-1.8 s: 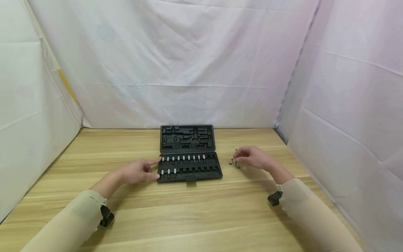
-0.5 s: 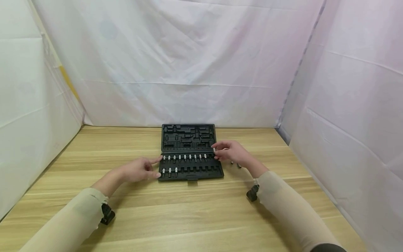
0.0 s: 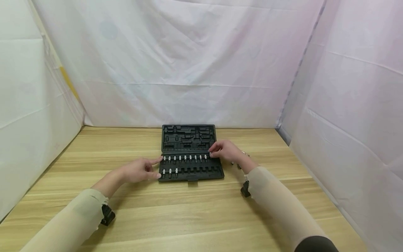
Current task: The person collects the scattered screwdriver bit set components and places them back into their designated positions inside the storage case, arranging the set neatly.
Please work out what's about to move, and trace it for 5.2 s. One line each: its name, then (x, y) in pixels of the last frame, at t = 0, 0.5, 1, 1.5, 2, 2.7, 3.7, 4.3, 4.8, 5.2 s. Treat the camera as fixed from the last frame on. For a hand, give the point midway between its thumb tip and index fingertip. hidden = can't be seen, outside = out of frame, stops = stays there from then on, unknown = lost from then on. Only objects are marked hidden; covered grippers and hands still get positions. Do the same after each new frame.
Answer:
silver socket screwdriver bit: (239, 167) (239, 167) (239, 167) (239, 167) (239, 167) (239, 167) (239, 167) (239, 167) (233, 157) (225, 152)
right hand: (210, 154) (210, 154) (212, 154) (210, 156) (211, 157) (214, 155) (243, 167) (241, 169) (234, 157) (226, 151)

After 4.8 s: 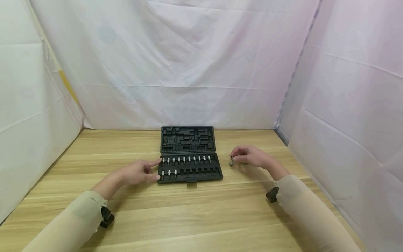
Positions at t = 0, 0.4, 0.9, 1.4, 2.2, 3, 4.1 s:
silver socket screwdriver bit: (232, 158) (223, 153) (217, 152) (214, 157) stops
right hand: (232, 158) (224, 153) (216, 153) (214, 157) (215, 158) (210, 152) (209, 153)

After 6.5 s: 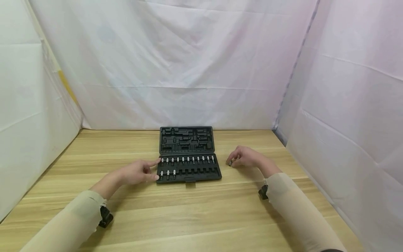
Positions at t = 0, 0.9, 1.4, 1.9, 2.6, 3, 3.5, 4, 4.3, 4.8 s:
silver socket screwdriver bit: (230, 163) (217, 155) (206, 156) (194, 160) (181, 169) stops
right hand: (231, 166) (218, 156) (206, 157) (194, 161) (180, 171) (180, 171) (178, 171) (177, 170) (177, 170) (180, 168)

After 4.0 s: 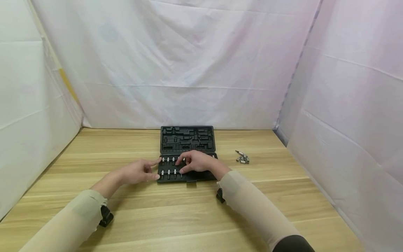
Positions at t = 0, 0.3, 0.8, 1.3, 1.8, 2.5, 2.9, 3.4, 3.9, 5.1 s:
silver socket screwdriver bit: (239, 153) (239, 153) (239, 153) (239, 153) (239, 153) (239, 152) (238, 152) (231, 146) (215, 150) (187, 170)
right hand: (178, 169) (178, 169) (181, 167) (215, 149) (239, 149) (241, 152) (240, 152) (232, 146) (213, 146) (186, 171)

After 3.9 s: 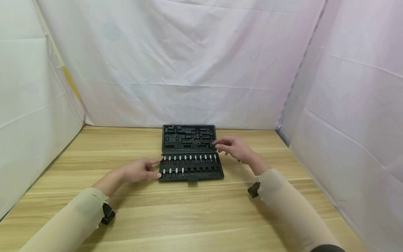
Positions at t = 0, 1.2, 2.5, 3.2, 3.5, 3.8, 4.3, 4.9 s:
silver socket screwdriver bit: (217, 149) (189, 169) stops
right hand: (215, 145) (188, 170) (184, 168) (184, 168) (184, 168) (184, 168) (199, 158) (243, 160)

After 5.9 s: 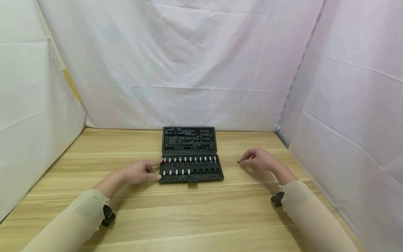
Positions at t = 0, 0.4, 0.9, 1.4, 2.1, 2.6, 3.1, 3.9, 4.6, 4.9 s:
silver socket screwdriver bit: (241, 161) (231, 157) (217, 158) (206, 159) (195, 167) (194, 170) stops
right hand: (244, 163) (230, 159) (217, 158) (205, 160) (194, 168) (194, 172) (192, 168) (191, 169) (205, 157) (227, 150)

